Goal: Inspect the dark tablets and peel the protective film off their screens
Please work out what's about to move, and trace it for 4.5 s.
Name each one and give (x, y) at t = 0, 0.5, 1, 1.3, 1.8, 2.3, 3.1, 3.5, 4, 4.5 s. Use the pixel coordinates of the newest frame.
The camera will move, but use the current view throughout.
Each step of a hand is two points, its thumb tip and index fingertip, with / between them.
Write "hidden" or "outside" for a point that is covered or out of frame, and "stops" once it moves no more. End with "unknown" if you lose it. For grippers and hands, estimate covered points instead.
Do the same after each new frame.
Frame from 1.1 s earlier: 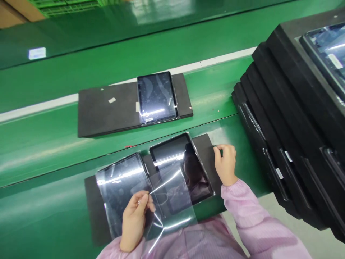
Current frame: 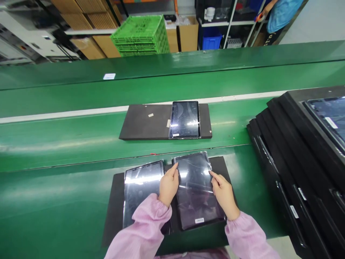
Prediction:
dark tablet: (197, 191) (197, 191) (198, 185) (199, 188) (161, 194) (146, 209) (133, 249) (132, 242) (147, 201) (155, 223)
dark tablet: (143, 194) (143, 194) (143, 194) (143, 194) hidden hidden outside outside (136, 184) (137, 236)
clear protective film: (198, 189) (198, 189) (197, 185) (197, 192) (156, 200) (137, 218) hidden hidden hidden hidden
left hand: (175, 171)/(178, 163) (175, 170)/(179, 163) (211, 242)/(210, 213) (193, 227)/(198, 210) (139, 211)/(139, 196) (113, 199)/(119, 187) outside/(91, 255) outside/(89, 250) (110, 200)/(128, 195) (132, 178)/(137, 163)
right hand: (214, 178)/(208, 172) (213, 178)/(207, 172) (212, 186)/(218, 177) (207, 182)/(206, 180) (159, 190)/(167, 187) (142, 214)/(152, 196) outside/(147, 245) outside/(145, 240) (155, 224)/(159, 207) (139, 201)/(142, 191)

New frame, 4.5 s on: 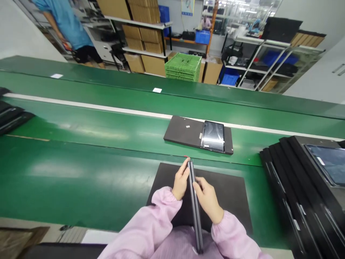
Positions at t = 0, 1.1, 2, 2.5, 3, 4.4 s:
dark tablet: (196, 205) (198, 198) (201, 199) (201, 200) (201, 192) (192, 184)
dark tablet: (194, 206) (195, 199) (197, 200) (197, 200) (197, 192) (188, 184)
left hand: (188, 168)/(188, 159) (192, 167)/(190, 160) (194, 171)/(191, 160) (196, 173)/(190, 159) (191, 187)/(190, 173) (182, 169)/(178, 156)
right hand: (194, 183)/(192, 179) (194, 167)/(192, 162) (196, 174)/(193, 160) (197, 176)/(195, 159) (205, 187)/(202, 176) (195, 169)/(192, 157)

